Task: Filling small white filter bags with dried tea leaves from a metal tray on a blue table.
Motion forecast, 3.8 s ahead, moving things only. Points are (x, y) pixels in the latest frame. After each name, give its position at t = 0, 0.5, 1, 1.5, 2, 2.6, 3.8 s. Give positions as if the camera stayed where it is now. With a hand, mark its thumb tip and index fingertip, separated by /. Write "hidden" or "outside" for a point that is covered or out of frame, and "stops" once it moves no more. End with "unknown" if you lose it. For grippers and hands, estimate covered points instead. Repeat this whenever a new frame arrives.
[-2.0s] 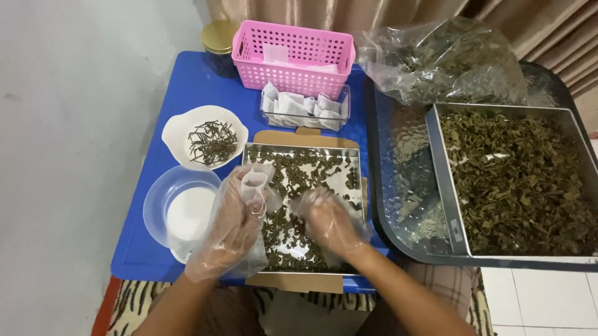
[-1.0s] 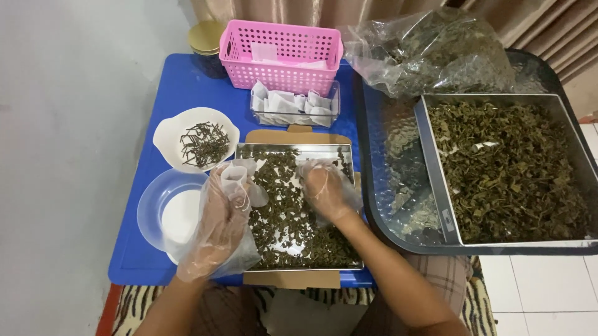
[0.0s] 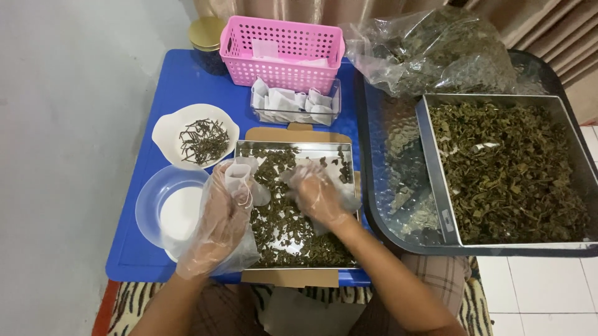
left hand: (252, 189)/(254, 162) (266, 177)/(254, 163) (256, 185)/(249, 162) (254, 179)/(250, 163) (247, 179)/(249, 161) (254, 182)/(249, 162) (255, 194)/(255, 164)
right hand: (324, 174)/(299, 165) (296, 180)/(299, 184) (291, 180)/(294, 178) (301, 178)/(300, 178) (329, 167)/(304, 159) (303, 177)/(288, 164) (283, 201)/(285, 204)

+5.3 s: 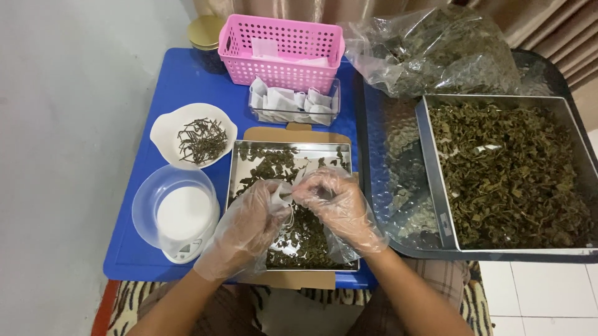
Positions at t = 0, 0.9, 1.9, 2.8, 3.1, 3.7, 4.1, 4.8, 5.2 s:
small white filter bag: (280, 198) (281, 192) (264, 188) (265, 191) (277, 199) stops
pinch of dried tea leaves: hidden hidden hidden (298, 189) (297, 189) (293, 194) (292, 191) (288, 200) (291, 200)
left hand: (288, 207)/(285, 189) (289, 213)/(288, 192) (259, 184)/(272, 180) (257, 177)/(271, 190) (248, 197)/(281, 191) (267, 197)/(284, 200) (269, 191)/(287, 201) (272, 190)/(284, 206) (274, 194)/(284, 210)
right hand: (294, 197)/(300, 194) (298, 191)/(297, 190) (305, 204)/(308, 204) (294, 188)/(295, 181) (295, 191)/(298, 186) (289, 202)/(295, 197) (297, 198)/(299, 192) (287, 206)/(288, 198) (287, 207)/(292, 196)

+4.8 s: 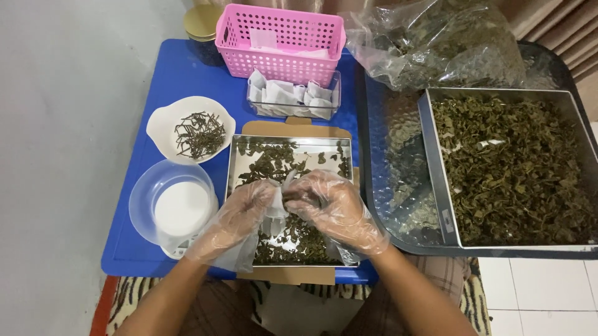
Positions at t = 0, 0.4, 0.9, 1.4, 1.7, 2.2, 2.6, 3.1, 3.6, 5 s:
pinch of dried tea leaves: (289, 197) (291, 197) (286, 196) (288, 194) (290, 198) (287, 197) (285, 193) (287, 191) (280, 187) (288, 200)
left hand: (272, 186)/(284, 203) (275, 191)/(284, 207) (279, 197)/(281, 189) (284, 198)/(288, 197) (287, 196)/(290, 198) (284, 196)/(280, 199) (288, 203)/(291, 200) (275, 206)/(275, 198) (261, 189)/(243, 207) (277, 211)/(267, 214)

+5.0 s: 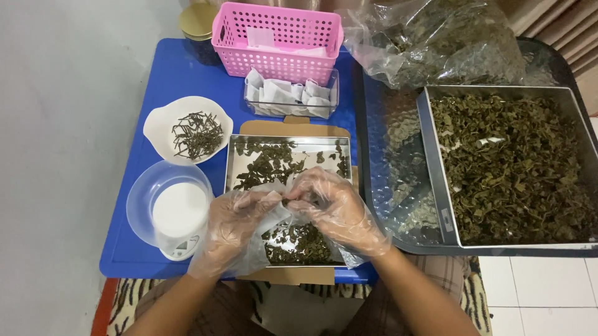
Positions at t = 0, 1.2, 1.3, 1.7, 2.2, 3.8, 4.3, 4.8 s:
small white filter bag: (273, 213) (275, 207) (275, 207) (278, 186) (280, 182) (281, 189) (281, 190) (281, 194)
left hand: (275, 212)/(265, 215) (264, 194)/(253, 194) (271, 206)/(256, 207) (283, 205)/(277, 188) (256, 188)/(282, 184) (281, 211)/(274, 193) (282, 209)/(276, 192) (285, 205)/(275, 197)
right hand: (289, 207)/(292, 199) (286, 214)/(284, 208) (285, 208)/(283, 205) (295, 193)/(302, 183) (298, 190)/(305, 181) (297, 197)/(296, 187) (306, 193)/(306, 208) (301, 199)/(299, 210)

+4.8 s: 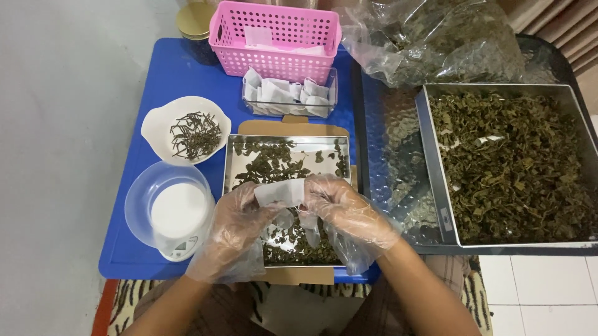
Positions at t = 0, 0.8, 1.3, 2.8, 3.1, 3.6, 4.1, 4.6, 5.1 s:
small white filter bag: (280, 193) (280, 200) (280, 199) (276, 219) (276, 212) (271, 202) (274, 244) stops
left hand: (285, 205)/(274, 196) (287, 209)/(282, 200) (283, 216)/(282, 211) (274, 234)/(271, 221) (275, 230)/(267, 219) (273, 214)/(276, 204) (286, 211)/(286, 202) (280, 203)/(280, 203) (280, 198)/(279, 199)
right hand: (300, 198)/(299, 210) (301, 203)/(300, 198) (295, 204)/(294, 200) (297, 225)/(283, 215) (302, 214)/(293, 212) (310, 204)/(304, 204) (314, 204)/(297, 196) (289, 201)/(293, 203) (305, 182)/(302, 186)

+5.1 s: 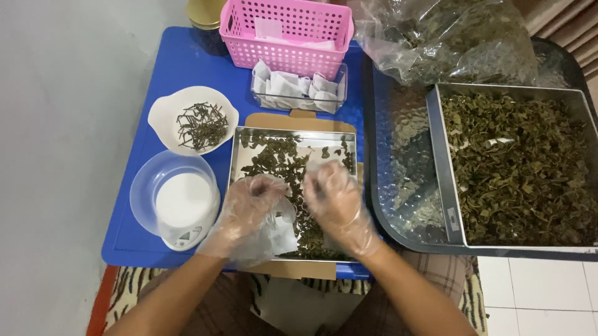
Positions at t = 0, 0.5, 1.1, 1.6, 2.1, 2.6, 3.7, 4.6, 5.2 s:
small white filter bag: (282, 237) (282, 237) (282, 237) (282, 240) (266, 238) (240, 229) (294, 204) (288, 195) (292, 207)
left hand: (286, 193)/(285, 194) (268, 214)/(261, 207) (255, 236)/(257, 221) (261, 222)/(261, 220) (252, 225)/(267, 202) (271, 212)/(275, 198) (287, 208)/(291, 199) (287, 206)/(287, 190) (286, 215)/(290, 197)
right hand: (313, 178)/(309, 182) (320, 182)/(316, 176) (303, 194)/(299, 186) (313, 185)/(311, 175) (253, 117)/(258, 123) (280, 185)/(277, 175) (302, 205)/(313, 195) (314, 196)/(309, 196) (309, 212)/(308, 205)

